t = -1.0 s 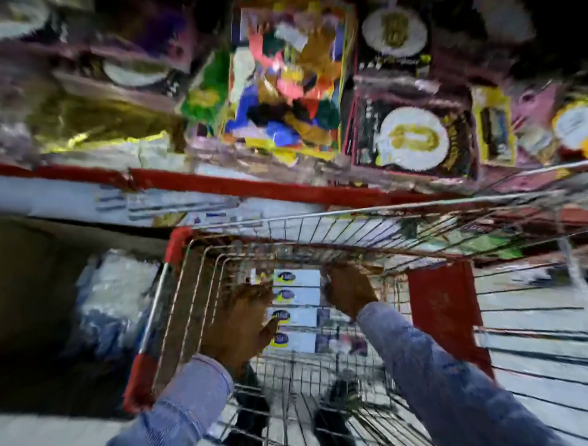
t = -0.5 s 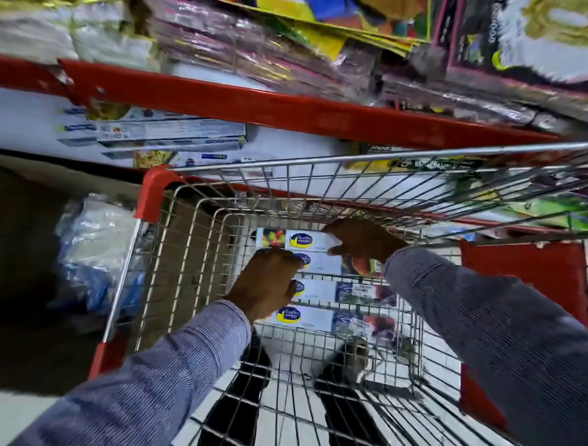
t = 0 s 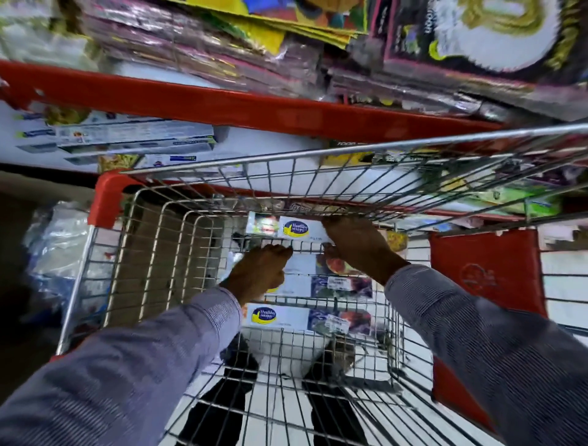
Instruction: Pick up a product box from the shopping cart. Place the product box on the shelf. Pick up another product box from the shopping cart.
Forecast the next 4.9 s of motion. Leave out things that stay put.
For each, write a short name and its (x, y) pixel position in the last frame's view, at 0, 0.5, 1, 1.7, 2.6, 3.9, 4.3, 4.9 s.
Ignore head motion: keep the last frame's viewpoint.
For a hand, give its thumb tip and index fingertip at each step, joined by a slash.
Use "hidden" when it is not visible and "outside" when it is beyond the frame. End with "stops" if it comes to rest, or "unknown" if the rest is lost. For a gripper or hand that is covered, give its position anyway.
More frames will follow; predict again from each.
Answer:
light blue food wrap box with purple end: (300, 285) (300, 285) (300, 285) (300, 285) (300, 285) (300, 285) (300, 285) (314, 269)
left hand: (279, 265)/(287, 243) (275, 278)/(280, 261) unknown
right hand: (333, 250)/(329, 234) (332, 239)/(333, 209) unknown

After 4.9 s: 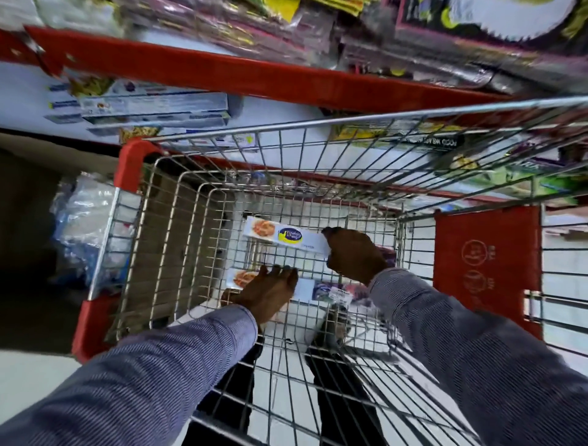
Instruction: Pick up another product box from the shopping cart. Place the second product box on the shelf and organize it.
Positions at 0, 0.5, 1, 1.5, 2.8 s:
light blue food wrap box with purple end: (320, 243) (339, 175) hidden hidden hidden
light blue food wrap box with purple end: (301, 290) (293, 270) hidden hidden hidden
left hand: (277, 284)/(291, 264) (268, 299)/(282, 238) unknown
right hand: (332, 258)/(327, 232) (352, 204)/(355, 163) unknown

